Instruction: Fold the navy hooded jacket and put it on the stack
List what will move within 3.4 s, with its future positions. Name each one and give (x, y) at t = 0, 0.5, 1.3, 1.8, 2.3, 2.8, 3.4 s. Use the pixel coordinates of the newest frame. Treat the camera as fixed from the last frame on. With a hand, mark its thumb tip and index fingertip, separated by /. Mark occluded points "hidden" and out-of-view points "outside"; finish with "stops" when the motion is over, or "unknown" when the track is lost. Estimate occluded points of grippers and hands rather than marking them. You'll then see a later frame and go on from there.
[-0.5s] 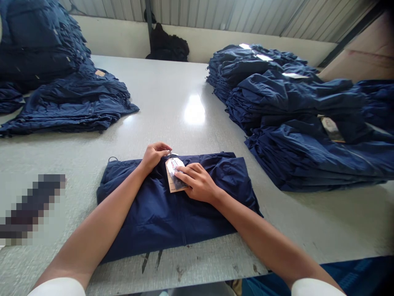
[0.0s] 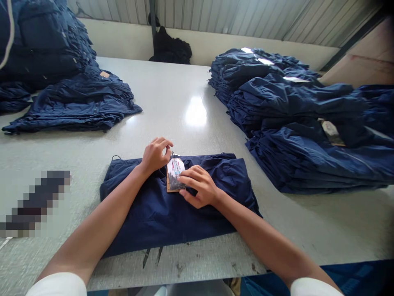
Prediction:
folded navy hooded jacket with tag: (179, 203) (179, 203) (180, 198) (188, 210) (307, 186) outside (367, 138)
left hand: (169, 149)/(173, 148) (155, 179)/(153, 166) (117, 182)/(109, 181) (129, 190)/(128, 188) (203, 147)/(197, 142) (371, 110)/(333, 102) (346, 145)/(321, 130)
right hand: (182, 190)/(177, 181) (202, 173)/(205, 160) (242, 177)/(252, 191) (251, 189)/(243, 175) (370, 184)/(380, 176) outside (362, 137)/(373, 136)

